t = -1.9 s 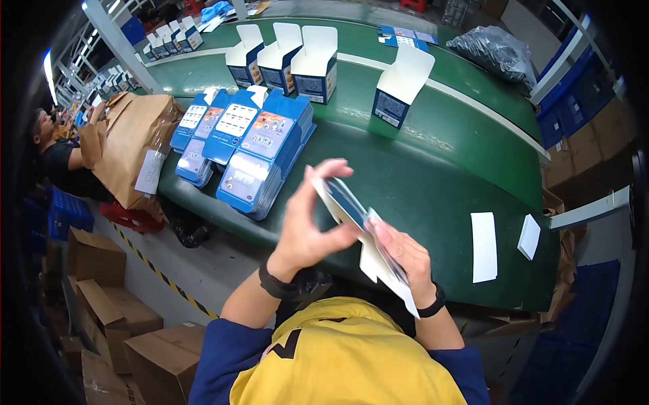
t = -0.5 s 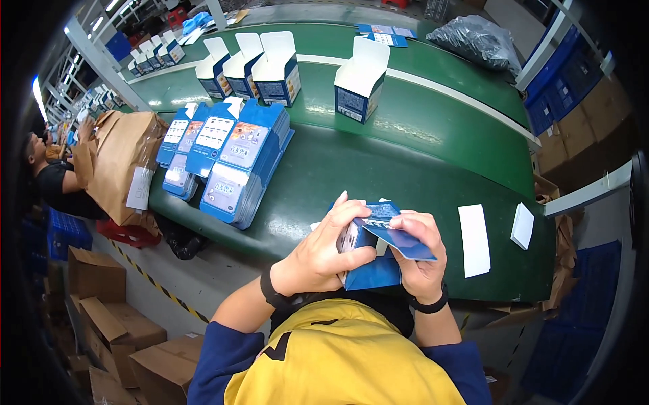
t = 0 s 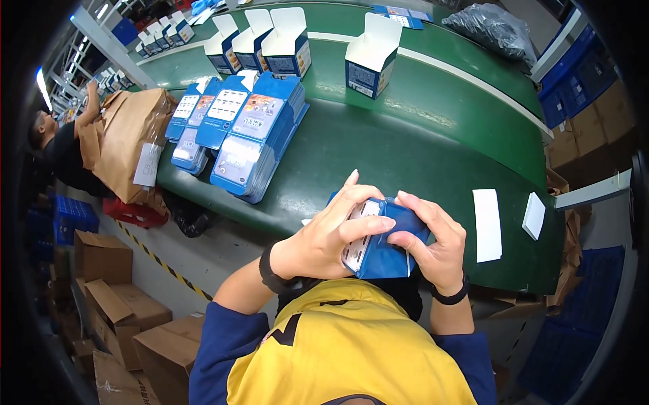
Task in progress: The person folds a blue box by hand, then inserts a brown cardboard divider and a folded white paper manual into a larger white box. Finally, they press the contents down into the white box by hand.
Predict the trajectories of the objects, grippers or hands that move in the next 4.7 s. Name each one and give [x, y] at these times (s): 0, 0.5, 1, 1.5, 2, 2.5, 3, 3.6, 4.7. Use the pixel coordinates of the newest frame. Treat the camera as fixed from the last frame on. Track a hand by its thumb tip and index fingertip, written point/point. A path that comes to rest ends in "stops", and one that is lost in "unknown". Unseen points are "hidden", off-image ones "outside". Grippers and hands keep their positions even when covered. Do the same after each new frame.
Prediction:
blue cardboard box: [383, 239] [380, 258] [406, 283] [398, 89] [373, 60] stops
blue cardboard box: hidden hidden hidden hidden [248, 122] [244, 121] [375, 173] [410, 211] [393, 245]
left hand: [376, 256]/[394, 224] [378, 266]/[400, 220] [392, 247]/[392, 197] [281, 134]/[276, 84] [244, 130]/[220, 77] [238, 122]/[209, 84] [327, 171]/[311, 145] [363, 247]/[378, 175] [379, 262]/[391, 249]
right hand: [387, 241]/[404, 195] [390, 248]/[396, 206] [494, 246]/[463, 162] [414, 120]/[424, 88] [382, 117]/[417, 93] [354, 183]/[378, 139] [376, 206]/[378, 177] [386, 278]/[436, 188] [418, 249]/[431, 205]

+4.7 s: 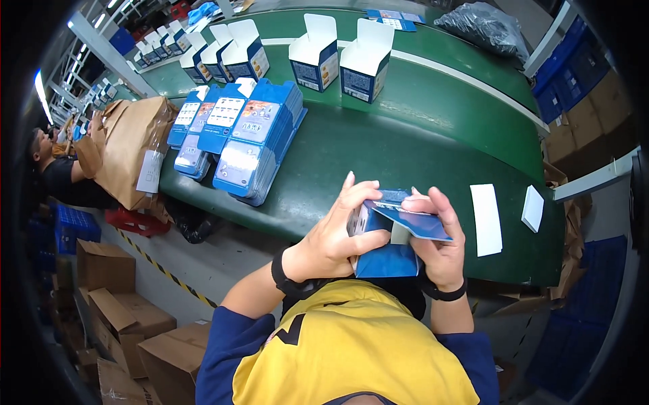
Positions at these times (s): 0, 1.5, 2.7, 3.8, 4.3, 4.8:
blue cardboard box: [390, 235] [397, 241] [389, 72] [378, 59] stops
blue cardboard box: hidden hidden [248, 128] [407, 205] [405, 225] [411, 216]
left hand: [378, 255]/[389, 240] [395, 254]/[401, 195] [245, 137]/[222, 87] [356, 254]/[386, 175] [366, 212]/[375, 180] [383, 245]/[399, 231]
right hand: [415, 239]/[425, 196] [480, 225]/[453, 162] [388, 96]/[412, 64] [363, 245]/[438, 171] [402, 295]/[419, 173] [428, 238]/[438, 173]

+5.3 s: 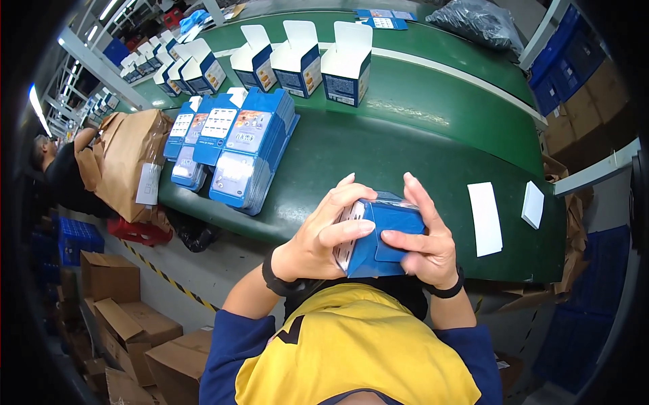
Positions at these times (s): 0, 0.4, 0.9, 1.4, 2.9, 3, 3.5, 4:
blue cardboard box: [380, 235] [365, 241] [385, 246] [360, 203] [307, 65] stops
blue cardboard box: hidden hidden hidden hidden [403, 219] [409, 217] [391, 222] [388, 236]
left hand: [374, 260]/[377, 224] [371, 266]/[380, 225] [385, 246]/[366, 182] [354, 230]/[366, 241] [369, 296]/[389, 187] [383, 299]/[403, 196] [371, 230]/[382, 201] [378, 255]/[392, 233]
right hand: [384, 267]/[389, 220] [371, 242]/[379, 194] [464, 243]/[438, 162] [410, 171]/[382, 155] [380, 258]/[445, 161] [388, 253]/[451, 158] [405, 259]/[425, 183] [411, 240]/[428, 183]

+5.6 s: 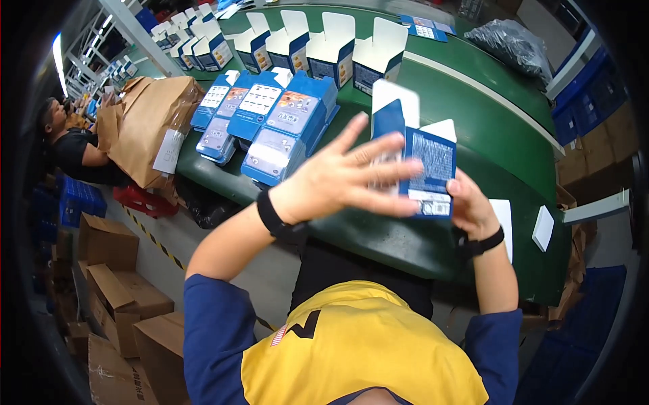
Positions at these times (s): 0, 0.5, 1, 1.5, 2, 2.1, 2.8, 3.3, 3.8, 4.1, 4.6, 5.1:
blue cardboard box: [416, 162] [416, 72] stops
blue cardboard box: hidden [282, 115] [380, 169] [467, 234] [464, 245] [458, 239] [471, 255] [444, 255] [443, 249] [418, 189] [433, 78] [420, 71]
blue cardboard box: hidden hidden hidden hidden hidden hidden hidden hidden hidden hidden [288, 117] [370, 154]
left hand: [369, 188]/[407, 194] [276, 126]/[257, 71] [373, 164]/[338, 111] [389, 310]/[440, 202] [399, 230]/[422, 207] [401, 253]/[420, 225] [413, 264]/[428, 238] [406, 267]/[433, 245] [416, 251]/[435, 192] [380, 211]/[412, 227] [281, 124]/[258, 71] [336, 139]/[325, 114]
right hand: [450, 178]/[421, 152] [423, 109]/[455, 91] [386, 217]/[388, 198] [408, 234]/[474, 179] [429, 302]/[459, 195] [428, 255]/[456, 193] [425, 287]/[435, 253] [422, 245]/[432, 206] [501, 247]/[469, 174] [443, 206]/[413, 175] [428, 111]/[457, 84] [396, 188]/[403, 165]

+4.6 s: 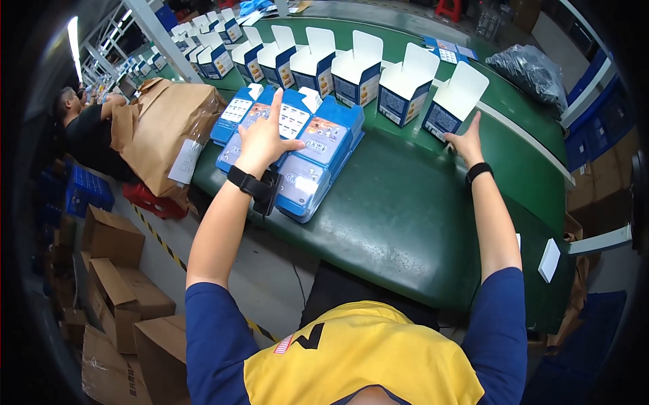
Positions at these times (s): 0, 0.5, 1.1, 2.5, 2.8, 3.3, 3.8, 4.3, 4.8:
blue cardboard box: [451, 106] [410, 94] stops
blue cardboard box: [307, 140] [398, 200] [490, 276] [475, 303] [454, 300] [451, 291] [447, 254] [447, 107] [464, 119]
blue cardboard box: hidden hidden hidden hidden hidden hidden hidden [306, 142] [389, 183]
left hand: [299, 146]/[279, 90] [361, 175]/[352, 149] [404, 331]/[450, 230] [427, 291]/[443, 269] [425, 287]/[449, 271] [439, 299]/[451, 235] [425, 279]/[441, 291] [301, 147]/[275, 97] [358, 160]/[352, 130]
right hand: [444, 138]/[473, 111] [413, 223]/[421, 198] [430, 289]/[492, 212] [440, 302]/[457, 263] [429, 276]/[452, 236] [516, 288]/[503, 217] [484, 244]/[455, 210] [441, 125]/[470, 103] [399, 209]/[397, 185]

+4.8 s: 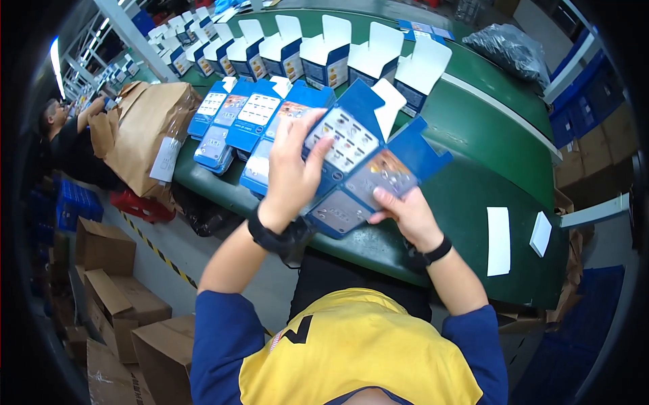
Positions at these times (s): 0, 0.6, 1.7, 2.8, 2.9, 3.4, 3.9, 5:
blue cardboard box: [363, 162] [454, 229] [441, 251] [431, 259] [428, 260] [446, 264] [424, 158] [418, 80]
blue cardboard box: hidden hidden hidden hidden hidden hidden [283, 126] [366, 206]
left hand: [330, 140]/[321, 111] [392, 298]/[416, 214] [401, 261]/[422, 251] [400, 268]/[428, 242] [399, 268]/[427, 242] [417, 258]/[412, 206] [341, 174]/[379, 156] [365, 189]/[338, 121]
right hand: [376, 188]/[374, 165] [409, 271]/[463, 180] [434, 246]/[461, 205] [409, 245]/[418, 208] [408, 244]/[417, 206] [495, 262]/[469, 183] [440, 175]/[424, 150] [381, 227]/[374, 201]

